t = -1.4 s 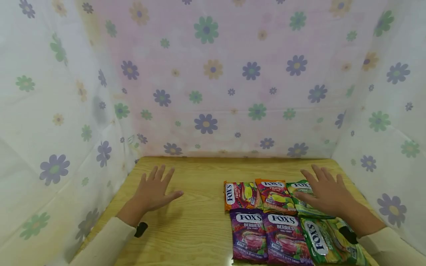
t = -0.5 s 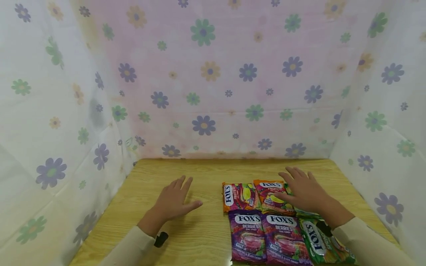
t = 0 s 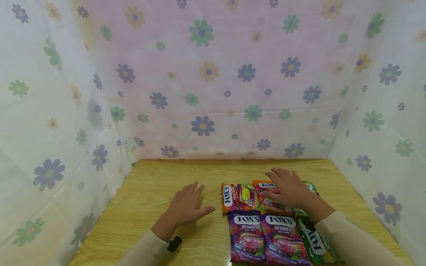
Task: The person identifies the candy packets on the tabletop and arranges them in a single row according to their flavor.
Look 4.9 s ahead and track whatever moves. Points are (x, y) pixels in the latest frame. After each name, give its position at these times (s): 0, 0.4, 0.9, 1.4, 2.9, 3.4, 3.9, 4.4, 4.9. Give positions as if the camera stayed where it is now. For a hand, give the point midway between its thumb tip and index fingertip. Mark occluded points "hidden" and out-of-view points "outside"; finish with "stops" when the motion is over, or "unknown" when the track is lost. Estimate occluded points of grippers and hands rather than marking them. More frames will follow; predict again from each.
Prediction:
orange Fox's Fruits candy packet: (240, 197) (240, 197) (240, 197) (240, 197) (239, 194) (235, 191) (229, 188) (223, 183) (214, 181)
left hand: (205, 196) (213, 201) (219, 206) (221, 206) (222, 203) (217, 197) (208, 189) (201, 181) (191, 176)
right hand: (259, 183) (252, 184) (244, 185) (242, 184) (240, 186) (239, 182) (236, 180) (231, 177) (224, 177)

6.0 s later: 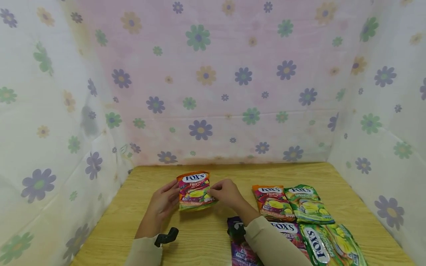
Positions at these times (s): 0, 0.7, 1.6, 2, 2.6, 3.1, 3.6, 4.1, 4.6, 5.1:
orange Fox's Fruits candy packet: (195, 191) (182, 192) (171, 191) (166, 191) (161, 191) stops
left hand: (174, 183) (163, 186) (149, 186) (143, 185) (136, 187) (136, 186) (134, 186) (144, 180) (171, 179) (194, 181)
right hand: (204, 191) (191, 195) (177, 197) (171, 197) (165, 196) (166, 197) (170, 194) (181, 187) (202, 180) (218, 180)

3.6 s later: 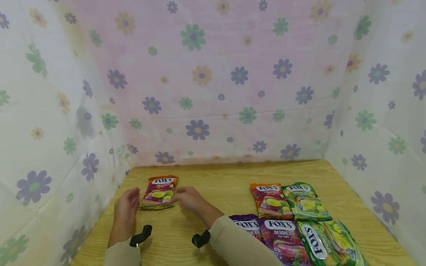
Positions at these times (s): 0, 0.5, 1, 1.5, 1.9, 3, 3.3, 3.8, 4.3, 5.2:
left hand: (131, 187) (142, 181) (169, 179) (192, 180) (204, 181) (234, 188) (240, 190) (244, 193) stops
right hand: (167, 194) (179, 187) (199, 180) (216, 179) (231, 175) (266, 176) (272, 178) (275, 188) stops

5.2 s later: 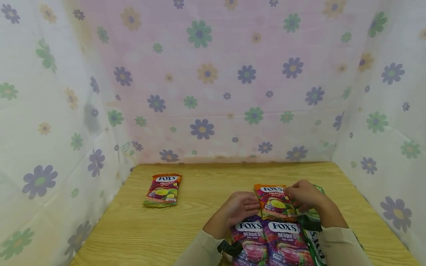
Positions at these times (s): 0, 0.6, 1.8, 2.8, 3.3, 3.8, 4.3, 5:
orange Fox's Fruits candy packet: (276, 202) (276, 203) (272, 199) (260, 193) (252, 191) (242, 185) (233, 182) (220, 176)
left hand: (251, 195) (251, 196) (251, 192) (239, 188) (231, 186) (220, 182) (207, 177) (195, 172)
right hand: (281, 191) (281, 196) (281, 185) (270, 181) (261, 180) (253, 175) (244, 173) (231, 169)

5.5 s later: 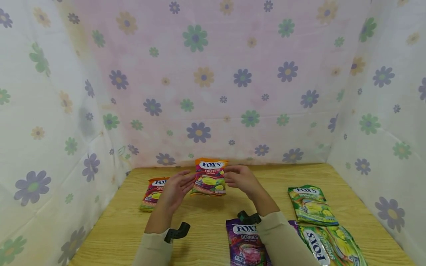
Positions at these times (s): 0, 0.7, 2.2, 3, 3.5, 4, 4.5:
orange Fox's Fruits candy packet: (210, 177) (201, 179) (190, 190) (188, 191) stops
left hand: (185, 173) (175, 173) (170, 181) (167, 183) (165, 182) (163, 181) (174, 178)
right hand: (220, 171) (210, 173) (197, 183) (194, 185) (190, 187) (193, 185) (202, 185)

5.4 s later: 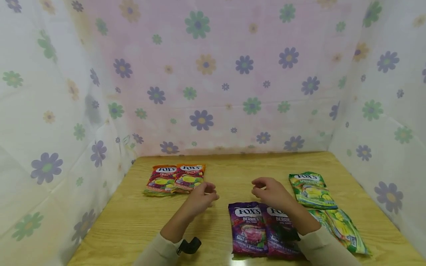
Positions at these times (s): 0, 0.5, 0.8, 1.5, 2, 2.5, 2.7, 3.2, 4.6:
left hand: (214, 191) (221, 212) (225, 213) (223, 212) (220, 209) (217, 208) (217, 212) (219, 217) (215, 213)
right hand: (247, 187) (252, 203) (250, 209) (245, 214) (241, 214) (239, 214) (242, 210) (250, 213) (245, 216)

